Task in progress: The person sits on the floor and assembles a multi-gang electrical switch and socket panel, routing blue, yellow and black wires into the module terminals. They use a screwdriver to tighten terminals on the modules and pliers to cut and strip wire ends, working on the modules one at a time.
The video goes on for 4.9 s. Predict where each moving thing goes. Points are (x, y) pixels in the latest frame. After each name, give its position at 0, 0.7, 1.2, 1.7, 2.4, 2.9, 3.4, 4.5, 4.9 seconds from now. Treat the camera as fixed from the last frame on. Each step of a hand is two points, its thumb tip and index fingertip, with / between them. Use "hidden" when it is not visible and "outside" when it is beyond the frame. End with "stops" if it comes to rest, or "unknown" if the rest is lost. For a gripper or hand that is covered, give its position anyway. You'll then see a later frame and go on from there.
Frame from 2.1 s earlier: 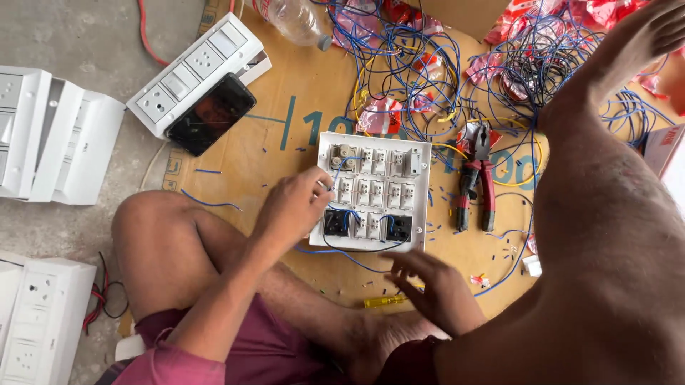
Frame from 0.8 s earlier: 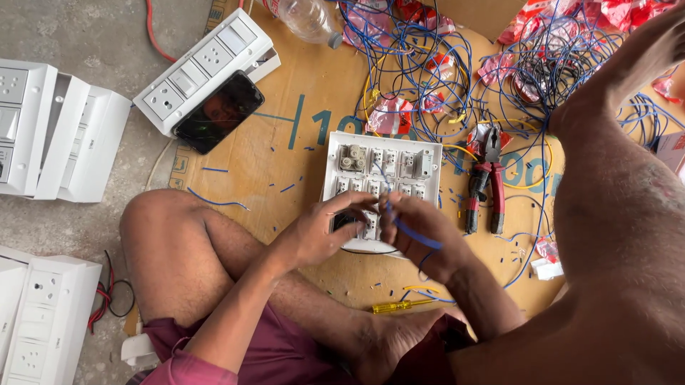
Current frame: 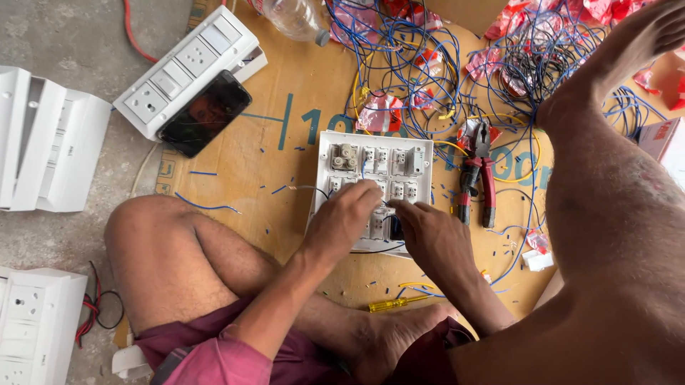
red and black pliers: (478, 167) (478, 166) (482, 168) (455, 233) (417, 232) (406, 219) (493, 236) (408, 222) (406, 214)
long blue wire: (383, 203) (396, 202) (393, 201) (404, 192) (406, 179) (411, 181) (404, 180) (412, 190) (411, 187)
left hand: (373, 204)/(380, 196) (378, 199)/(377, 191) (375, 201)/(375, 193) (382, 191)/(377, 188) (381, 183)/(376, 183) (385, 186)/(379, 181) (383, 185)/(377, 183) (387, 192)/(380, 187) (386, 190)/(378, 186)
right hand: (399, 216)/(393, 204) (459, 183)/(473, 180) (472, 192)/(491, 181) (446, 277)/(433, 238) (419, 284)/(406, 261) (409, 267)/(402, 250) (479, 281)/(472, 240) (416, 265)/(410, 230) (415, 260)/(410, 232)

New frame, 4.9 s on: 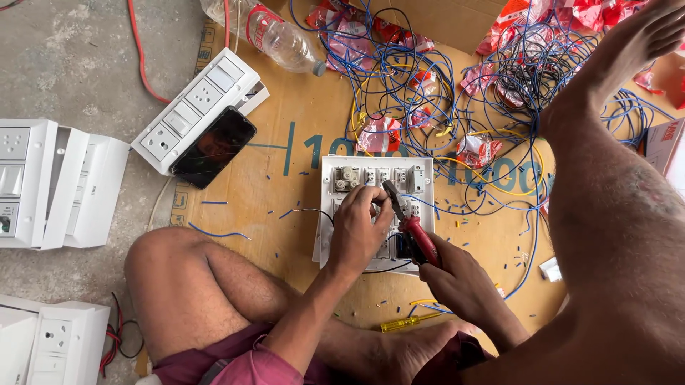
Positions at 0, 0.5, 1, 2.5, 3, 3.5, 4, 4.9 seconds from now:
red and black pliers: (410, 225) (410, 220) (407, 220) (425, 220) (409, 216) (406, 214) (404, 211) (398, 209)
long blue wire: (413, 198) (415, 195) (412, 194) (438, 211) stops
left hand: (389, 203)/(382, 199) (389, 199)/(382, 194) (382, 194)/(377, 196) (384, 193)/(377, 195) (384, 195)/(376, 194) (381, 195)/(375, 194) (381, 192)/(375, 190) (370, 197)/(373, 193)
right hand: (423, 270)/(417, 243) (423, 268)/(414, 249) (421, 268)/(410, 230) (433, 262)/(424, 237) (423, 260)/(419, 216) (419, 256)/(415, 216) (420, 249)/(416, 207) (412, 254)/(410, 217)

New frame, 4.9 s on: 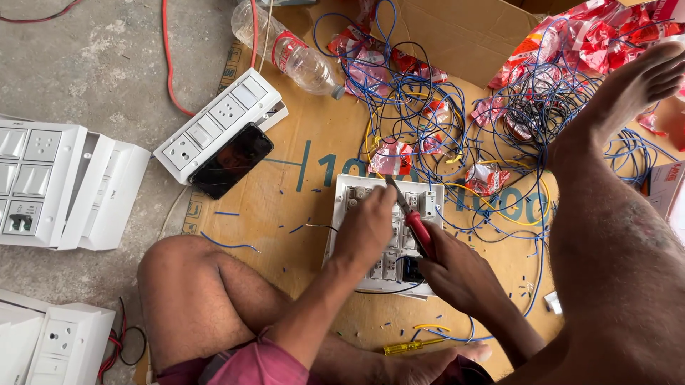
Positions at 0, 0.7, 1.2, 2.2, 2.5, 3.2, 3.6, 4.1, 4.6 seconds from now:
red and black pliers: (413, 219) (415, 218) (414, 207) (492, 226) stops
left hand: (385, 206)/(388, 202) (392, 199)/(392, 203) (411, 199)/(386, 210) (388, 229)/(396, 215) (377, 222)/(366, 224) (366, 240)/(368, 234) (372, 227)/(362, 230) (368, 232)/(365, 241) (365, 240)/(364, 241)
right hand: (425, 264)/(424, 228) (428, 261)/(425, 218) (422, 231)/(424, 209) (404, 232)/(403, 206) (388, 224)/(383, 213) (384, 234)/(382, 224) stops

